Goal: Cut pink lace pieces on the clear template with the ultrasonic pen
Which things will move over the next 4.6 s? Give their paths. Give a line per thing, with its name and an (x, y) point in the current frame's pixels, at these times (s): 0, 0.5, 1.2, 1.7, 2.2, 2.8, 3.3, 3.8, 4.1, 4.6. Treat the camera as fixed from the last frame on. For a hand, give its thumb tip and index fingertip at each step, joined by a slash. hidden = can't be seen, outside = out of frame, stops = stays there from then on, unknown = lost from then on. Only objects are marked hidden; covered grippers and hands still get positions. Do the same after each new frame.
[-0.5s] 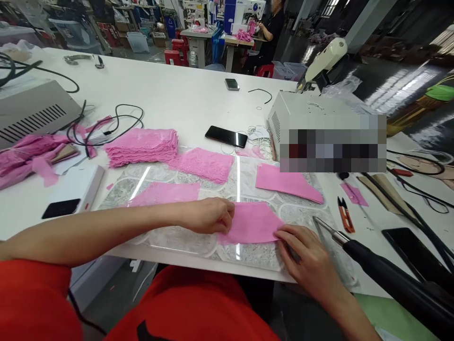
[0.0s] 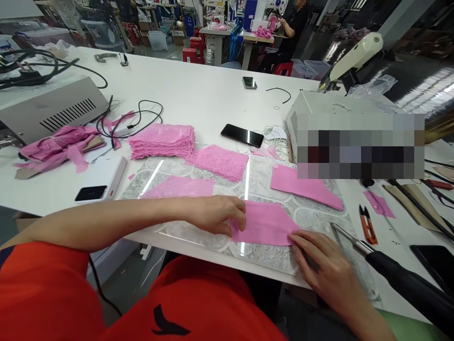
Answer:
sheer pink fabric piece: (265, 223) (262, 222) (258, 216) (230, 211) (189, 204) (184, 197) (179, 184) stops
left hand: (230, 232)/(239, 238) (235, 233)/(232, 243) (233, 218)/(230, 224) (221, 180)/(223, 196) (173, 183)/(170, 191) (159, 186)/(162, 194) (183, 210)/(192, 211) (222, 219)/(240, 222) (220, 216)/(240, 220) (230, 223)/(252, 216)
right hand: (295, 246)/(288, 237) (294, 247)/(287, 236) (281, 225)/(275, 221) (236, 180)/(229, 182) (206, 186)/(206, 191) (215, 181)/(215, 185) (242, 210)/(239, 216) (244, 235)/(243, 240) (258, 238)/(251, 237) (319, 244)/(312, 233)

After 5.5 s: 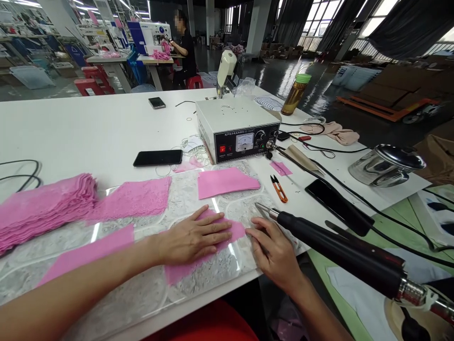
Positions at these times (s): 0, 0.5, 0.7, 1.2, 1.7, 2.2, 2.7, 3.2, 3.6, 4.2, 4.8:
black ultrasonic pen: (348, 255) (348, 255) (348, 255) (351, 249) (352, 251) (351, 248) (340, 244) (276, 259) (250, 276) (235, 281) (230, 281)
right hand: (257, 238)/(245, 231) (258, 237)/(247, 231) (274, 245)/(269, 244) (327, 234)/(330, 215) (330, 244)/(316, 227) (322, 241)/(314, 230) (332, 245)/(320, 230) (287, 269)/(273, 247) (244, 279)/(233, 259) (219, 288)/(210, 268) (212, 288)/(204, 268)

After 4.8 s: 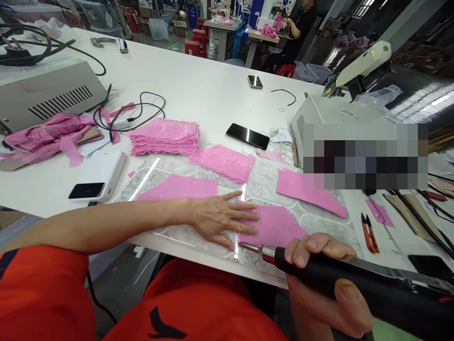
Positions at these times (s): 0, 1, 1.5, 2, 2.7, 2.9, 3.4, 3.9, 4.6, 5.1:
black ultrasonic pen: (360, 286) (371, 287) (297, 254) (313, 258) (281, 243) (281, 243) (283, 240) (280, 239) (270, 235) (246, 233)
left hand: (233, 254)/(256, 234) (230, 232)/(250, 218) (180, 214)/(198, 208) (183, 219)/(203, 213) (177, 218)/(196, 217) (176, 218)/(195, 216) (176, 218)/(193, 215) (176, 218)/(193, 215) (163, 204)/(182, 200) (154, 208)/(171, 210)
right hand: (341, 279)/(327, 256) (366, 284)/(349, 254) (297, 251)/(290, 230) (309, 252)/(304, 228) (263, 237)/(259, 218) (263, 237)/(260, 218) (268, 234)/(265, 215) (262, 231)/(260, 214) (253, 225)/(252, 210) unknown

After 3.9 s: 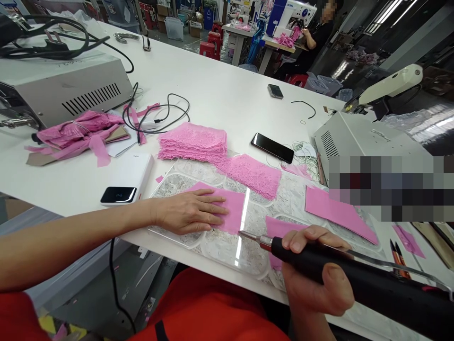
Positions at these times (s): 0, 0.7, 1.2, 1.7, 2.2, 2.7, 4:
black ultrasonic pen: (358, 278) (346, 272) (314, 265) (287, 259) (261, 258) (265, 260) (387, 294)
left hand: (209, 230)/(225, 227) (198, 215)/(215, 210) (188, 218)/(202, 220) (168, 221)/(189, 227) (158, 228)/(183, 237) (163, 228)/(185, 239) (182, 228)/(180, 233)
right hand: (328, 263)/(325, 244) (317, 255)/(315, 238) unknown

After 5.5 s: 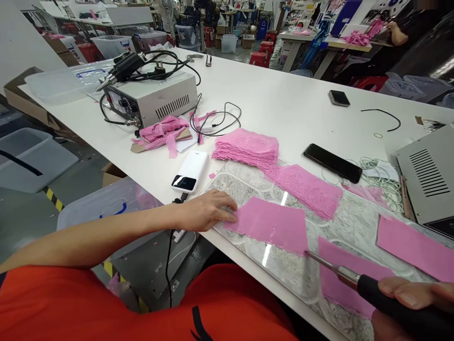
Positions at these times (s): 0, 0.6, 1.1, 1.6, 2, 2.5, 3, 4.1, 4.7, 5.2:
black ultrasonic pen: hidden hidden outside (361, 291) (310, 270) (304, 266) (306, 267) outside outside outside
left hand: (223, 215)/(236, 224) (230, 224)/(240, 225) (232, 224)/(242, 222) (218, 215)/(235, 225) (220, 216)/(236, 225) (221, 218)/(237, 226) (221, 217)/(237, 226) (262, 224)/(274, 220) (291, 246)/(305, 235) (291, 246)/(304, 234)

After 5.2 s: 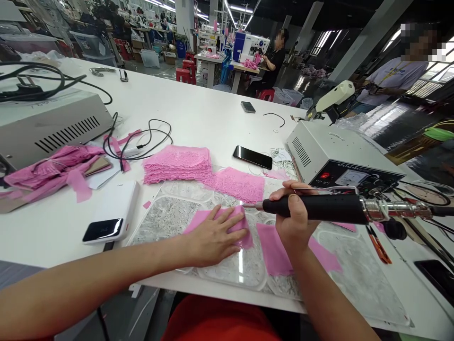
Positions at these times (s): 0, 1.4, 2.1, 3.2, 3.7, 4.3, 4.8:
black ultrasonic pen: (325, 208) (286, 207) (255, 203) (250, 214) (249, 215) (243, 224) (238, 224)
left hand: (241, 249)/(248, 231) (197, 290)/(209, 260) (183, 297)/(193, 268) (194, 305)/(203, 268) (193, 305)/(202, 270) (194, 307)/(202, 273) (195, 310)/(203, 275)
right hand: (291, 195)/(292, 189) (253, 198)/(254, 191) (227, 196)/(229, 192) (220, 209)/(222, 204) (219, 210)/(220, 206) (218, 218)/(219, 213) (213, 222)/(217, 218)

